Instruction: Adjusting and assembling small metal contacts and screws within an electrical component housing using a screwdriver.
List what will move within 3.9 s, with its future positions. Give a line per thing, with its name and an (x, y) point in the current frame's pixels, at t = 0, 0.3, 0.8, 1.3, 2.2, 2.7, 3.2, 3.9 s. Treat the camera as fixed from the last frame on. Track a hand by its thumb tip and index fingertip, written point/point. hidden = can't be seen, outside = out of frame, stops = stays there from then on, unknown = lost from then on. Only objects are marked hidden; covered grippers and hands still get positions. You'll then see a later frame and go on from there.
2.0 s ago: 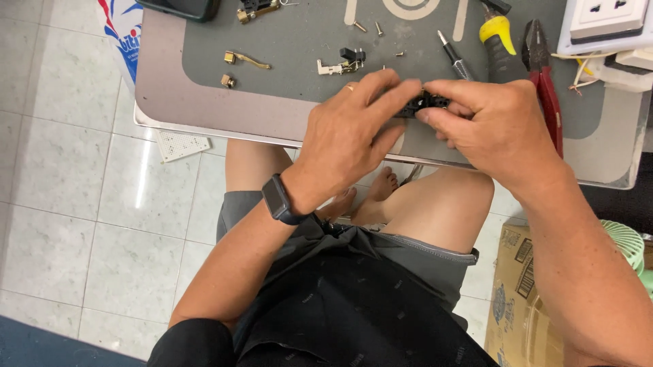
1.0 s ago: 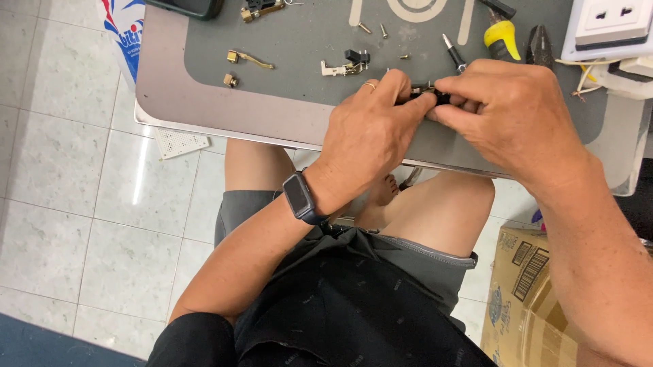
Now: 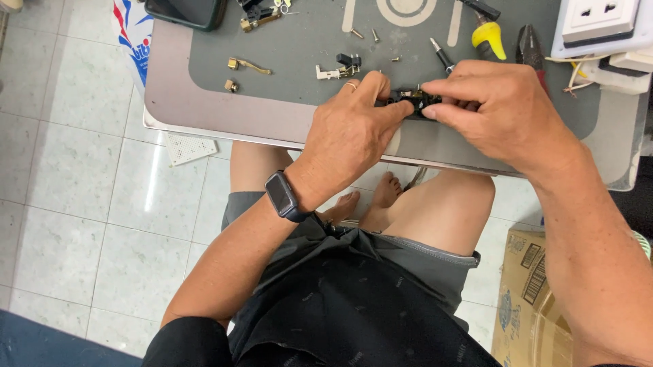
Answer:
black plastic switch housing: (416, 102) (415, 104) (415, 103) (415, 105) (422, 109) (420, 110) (421, 110) (426, 112)
metal contact assembly with black toggle: (340, 68) (340, 68) (340, 68) (347, 66) (419, 101) (412, 100) (426, 101) (433, 105)
left hand: (392, 107)/(405, 108) (362, 103)/(367, 87) (337, 81)/(338, 30) (336, 78)/(366, 30) (416, 104)/(431, 90) (404, 107)/(420, 92) (420, 102)/(432, 85) (431, 99)/(428, 99)
right hand: (430, 106)/(426, 89) (429, 107)/(427, 91) (432, 108)/(427, 92) (431, 108)/(426, 94) (434, 105)/(451, 113) (431, 108)/(426, 91) (431, 106)/(427, 95) (438, 110)/(427, 104)

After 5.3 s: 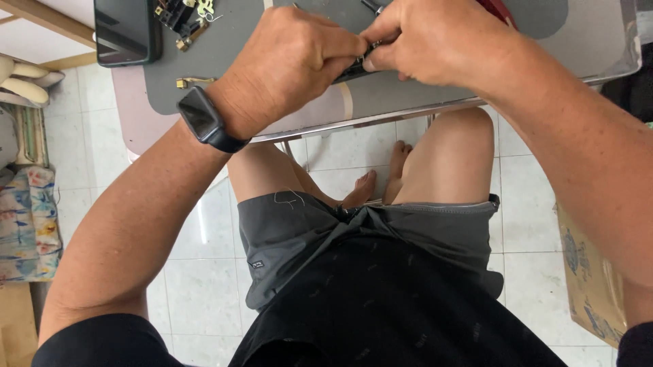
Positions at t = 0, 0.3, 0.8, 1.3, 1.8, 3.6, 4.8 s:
metal contact assembly with black toggle: (361, 54) (358, 52) (352, 51) (354, 52) (360, 47) (356, 50) (344, 53)
left hand: (357, 45)/(357, 54) (349, 46)/(359, 54) (340, 50)/(356, 49) (340, 52)/(355, 52) (351, 50)/(358, 40) (338, 44)/(349, 42) (323, 58)/(292, 65)
right hand: (367, 61)/(354, 60) (364, 62)/(359, 59) (367, 61)/(358, 47) (381, 64)/(367, 32) (382, 53)/(379, 28) (365, 42)/(367, 38) (359, 38)/(369, 43)

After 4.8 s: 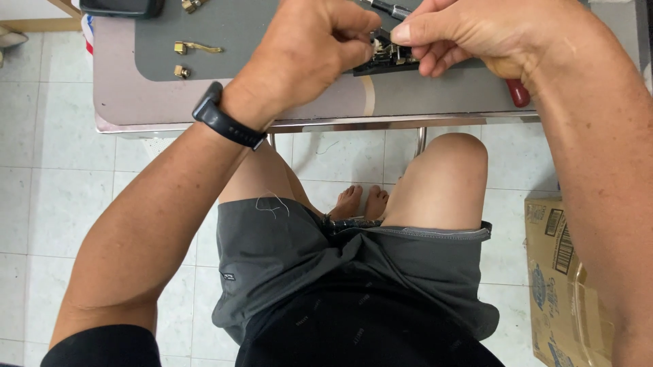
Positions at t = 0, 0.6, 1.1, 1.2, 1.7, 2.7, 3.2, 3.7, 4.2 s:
left hand: (358, 48)/(329, 46) (375, 79)/(395, 33) (397, 59)/(395, 30) (398, 58)/(395, 29) (411, 44)/(409, 34) (378, 81)/(396, 17) (385, 58)/(392, 30) (384, 50)/(371, 48) (377, 45)/(362, 48)
right hand: (396, 36)/(404, 44) (395, 38)/(410, 44) (396, 34)/(411, 44) (397, 33)/(411, 42) (396, 36)/(414, 49) (395, 33)/(414, 47) (393, 34)/(410, 44) (397, 39)/(410, 48) (421, 36)/(423, 36)

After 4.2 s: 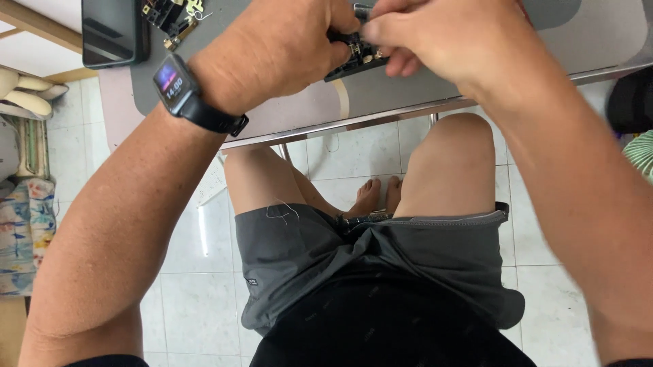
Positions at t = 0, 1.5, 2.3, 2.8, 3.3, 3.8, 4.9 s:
black plastic switch housing: (357, 61) (359, 45) outside (237, 9) (218, 21) (227, 17) (226, 15)
metal contact assembly with black toggle: (354, 47) hidden (191, 7) hidden hidden hidden hidden
small silver screw: hidden (315, 16) (315, 16) (313, 17) (279, 21) (229, 27) (229, 22)
precision screwdriver with blue cap: (362, 11) (362, 11) hidden hidden hidden hidden (372, 2)
left hand: (340, 46)/(323, 53) (358, 69)/(360, 16) (208, 6)/outside (213, 11)/(242, 13) (196, 26)/(226, 22) (208, 24)/(236, 29) (204, 20)/(231, 16)
right hand: (374, 30)/(379, 29) (476, 7)/outside (330, 17)/(320, 0) (318, 9)/(319, 13) (312, 8)/(314, 11) (237, 22)/(238, 38) (402, 26)/(413, 18)

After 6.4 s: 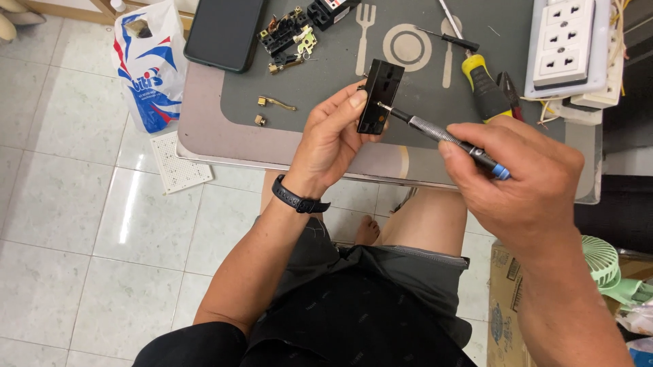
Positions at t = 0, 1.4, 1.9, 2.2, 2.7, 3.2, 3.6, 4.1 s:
precision screwdriver with blue cap: (446, 140) (439, 134) (445, 139) (443, 134) (437, 137) (430, 132) (428, 131) (421, 124)
left hand: (363, 96)/(380, 88) (374, 99)/(382, 86) stops
right hand: (451, 132)/(453, 135) (446, 133)/(473, 155) (443, 140)/(462, 139) (434, 142)/(466, 136) (431, 142)/(458, 142) (427, 133)/(463, 156) (418, 133)/(458, 159) (418, 123)/(455, 156)

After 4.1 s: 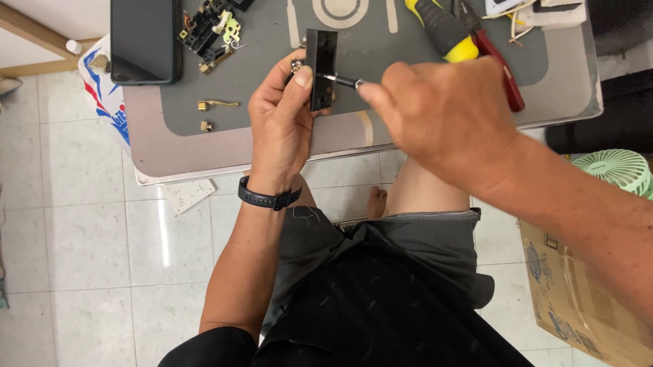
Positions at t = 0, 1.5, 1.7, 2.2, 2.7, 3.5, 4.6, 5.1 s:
black plastic switch housing: (321, 69) (325, 71) (311, 60) (307, 110) (308, 96) (327, 82) (340, 90) (339, 99)
metal contact assembly with black toggle: (298, 67) (303, 69) (288, 62) (302, 112) (298, 100) hidden (321, 84) (319, 98)
small silver screw: (322, 75) hidden hidden hidden hidden (326, 89) hidden hidden
precision screwdriver with blue cap: (359, 86) (367, 91) (394, 66) (377, 30) (398, 39) stops
thin black screwdriver: outside outside outside hidden hidden (353, 105) (362, 109) hidden
left hand: (305, 74)/(315, 57) (315, 72)/(316, 55) (301, 65)/(303, 50) (305, 126)/(313, 82) (314, 111)/(295, 64) (306, 86)/(319, 61) (331, 97)/(320, 64) (337, 120)/(305, 59)
right hand: (362, 85)/(410, 110) (368, 85)/(376, 116) (401, 78)/(421, 79) (386, 9)/(399, 23) unknown

